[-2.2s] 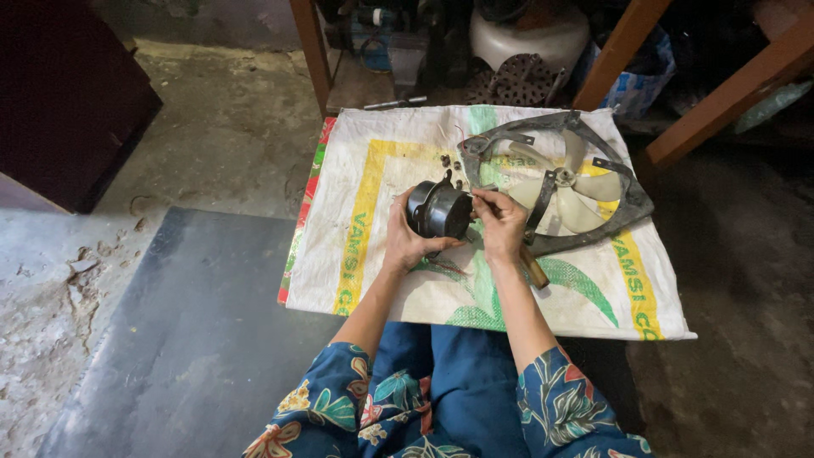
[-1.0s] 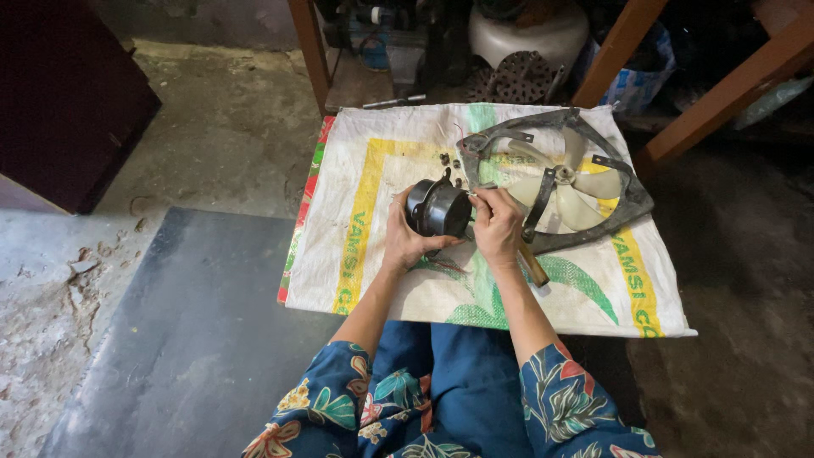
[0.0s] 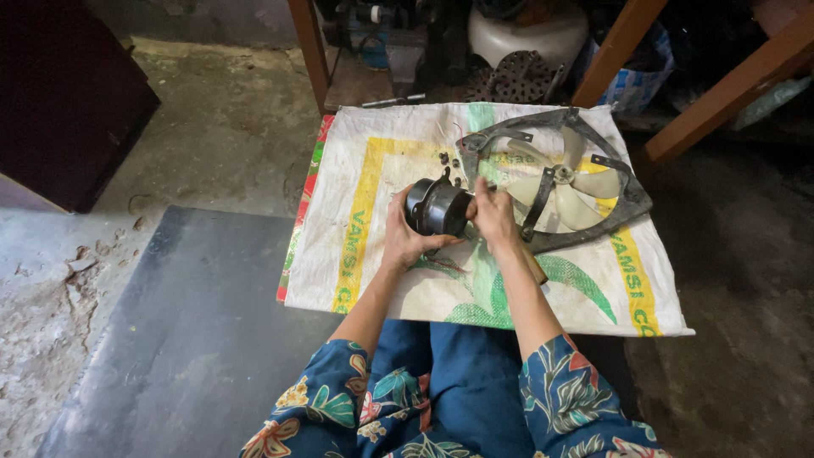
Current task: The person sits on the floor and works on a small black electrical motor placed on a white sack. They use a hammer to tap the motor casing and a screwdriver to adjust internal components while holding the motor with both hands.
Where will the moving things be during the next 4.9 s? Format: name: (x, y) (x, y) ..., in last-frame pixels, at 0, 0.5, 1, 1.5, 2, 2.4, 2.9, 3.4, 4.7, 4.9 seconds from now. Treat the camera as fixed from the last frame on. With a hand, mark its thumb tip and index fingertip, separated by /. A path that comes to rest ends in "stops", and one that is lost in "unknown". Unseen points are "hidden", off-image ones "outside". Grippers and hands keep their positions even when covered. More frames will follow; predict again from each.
right hand: (484, 179)/(473, 216) (508, 195)/(474, 196) (475, 195)/(476, 196) (475, 196)/(476, 192) (472, 194)/(473, 195) (468, 195)/(477, 197) (472, 193)/(475, 193) (468, 195)/(476, 194) (467, 195)/(474, 194) (461, 201)/(481, 192)

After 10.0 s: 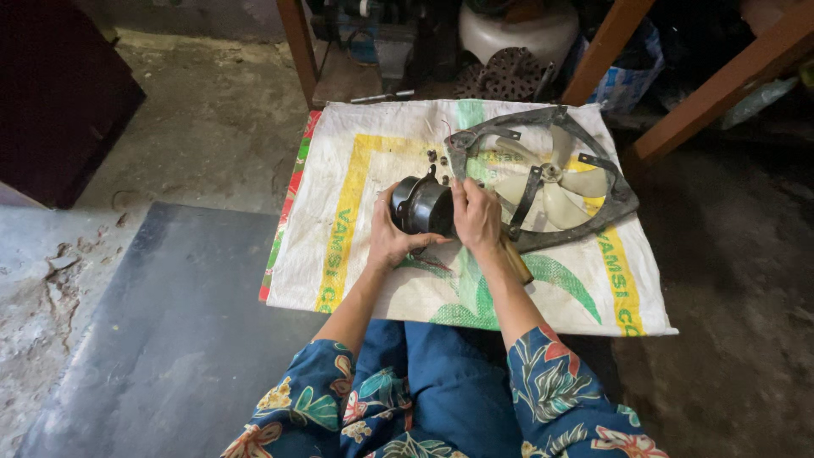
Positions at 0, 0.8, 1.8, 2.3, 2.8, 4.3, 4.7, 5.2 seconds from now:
thin silver metal rod: hidden hidden hidden hidden hidden (478, 215) (464, 233) (459, 248)
left hand: (442, 240)/(398, 184) (442, 241)/(402, 185) (443, 241)/(400, 184) (441, 241)/(400, 184) (443, 239)/(401, 185) (476, 250)/(467, 221) (462, 245)/(462, 233) (451, 264)/(441, 251)
right hand: (456, 180)/(461, 202) (456, 191)/(462, 191) (469, 181)/(471, 186) (451, 181)/(458, 196) (460, 240)/(463, 228) (472, 243)/(474, 233) (468, 240)/(464, 234) (480, 229)/(479, 235)

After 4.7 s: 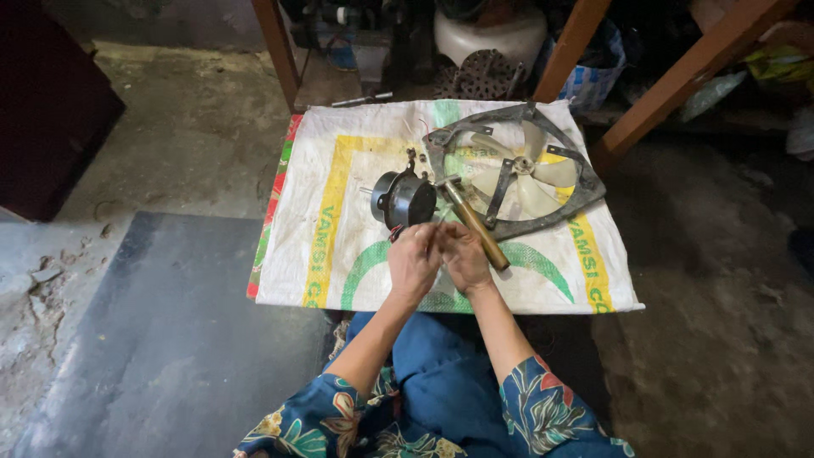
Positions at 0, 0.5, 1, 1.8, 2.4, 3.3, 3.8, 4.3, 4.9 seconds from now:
thin silver metal rod: (439, 226) (435, 242) (432, 242) stops
left hand: (437, 238)/(436, 226) (427, 257)/(418, 245) (413, 255)/(408, 245) (412, 250)/(408, 252) (407, 244)/(406, 251) (413, 244)/(402, 248) (419, 253)/(404, 241) (421, 255)/(402, 246) (410, 244)/(406, 248)
right hand: (444, 233)/(439, 227) (455, 223)/(455, 228) stops

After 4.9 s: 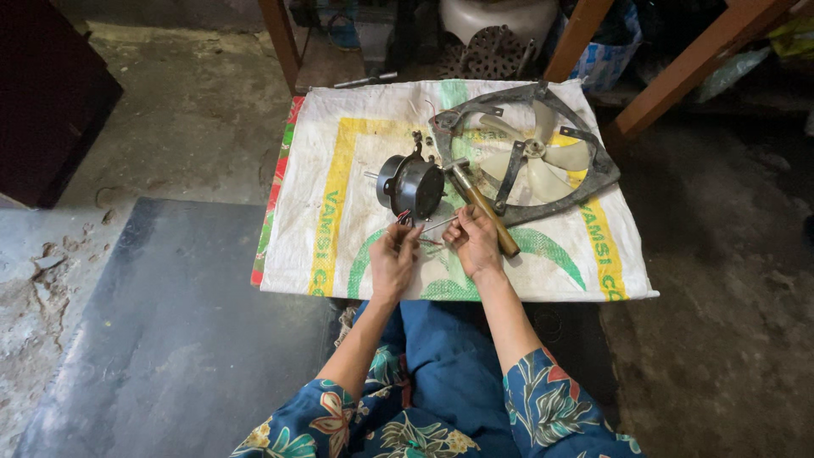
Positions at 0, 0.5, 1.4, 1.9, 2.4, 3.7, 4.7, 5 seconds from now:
thin silver metal rod: (436, 225) (438, 225) (437, 224) (432, 237) (415, 220) (409, 220) (411, 221) (417, 222)
left hand: (420, 229)/(416, 234) (421, 232)/(416, 237) (416, 225)/(413, 241) (408, 225)/(410, 243) (379, 215)/(394, 233) (374, 216)/(389, 235) (375, 215)/(389, 236) (382, 216)/(393, 235)
right hand: (465, 209)/(463, 217) (466, 208)/(463, 215) (465, 208)/(463, 216) (468, 208)/(466, 214) (439, 219)/(444, 224) (515, 209)/(523, 208) (513, 217)/(525, 207) (495, 195)/(507, 190)

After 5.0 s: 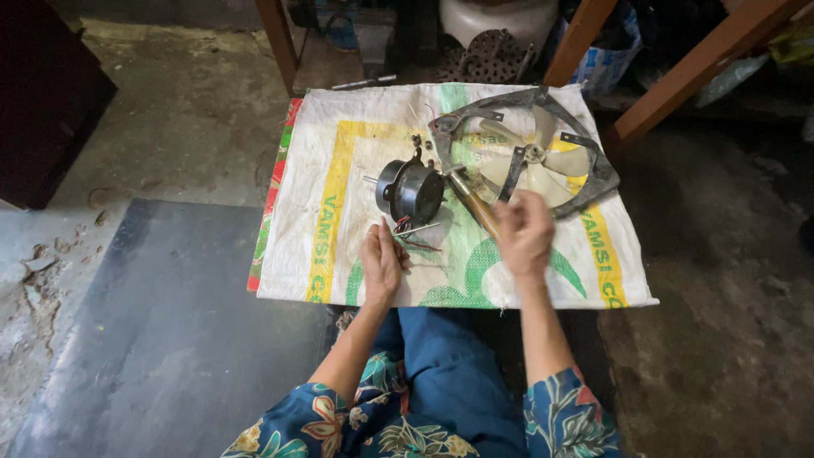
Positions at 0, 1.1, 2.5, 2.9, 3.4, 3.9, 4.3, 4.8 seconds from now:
small black electric motor: (410, 191) (410, 187) (417, 191) (413, 191) (424, 210) (430, 219) (437, 225) (444, 230)
thin silver metal rod: (417, 229) (466, 205) (475, 208) (480, 208) (490, 204) (499, 194) (460, 164) (468, 175)
left hand: (382, 223)/(394, 242) (434, 209)/(381, 181) (404, 211)/(397, 172) (402, 216)/(397, 172) (405, 246)/(409, 180) (409, 250)/(413, 191) (415, 247)/(428, 195) (422, 250)/(439, 201)
right hand: (497, 202)/(510, 196) (466, 214)/(469, 208) (472, 216)/(474, 212) (476, 214)/(479, 211) (484, 210)/(484, 210) (499, 200)/(500, 203) (459, 157)/(461, 156) (467, 169)/(471, 162)

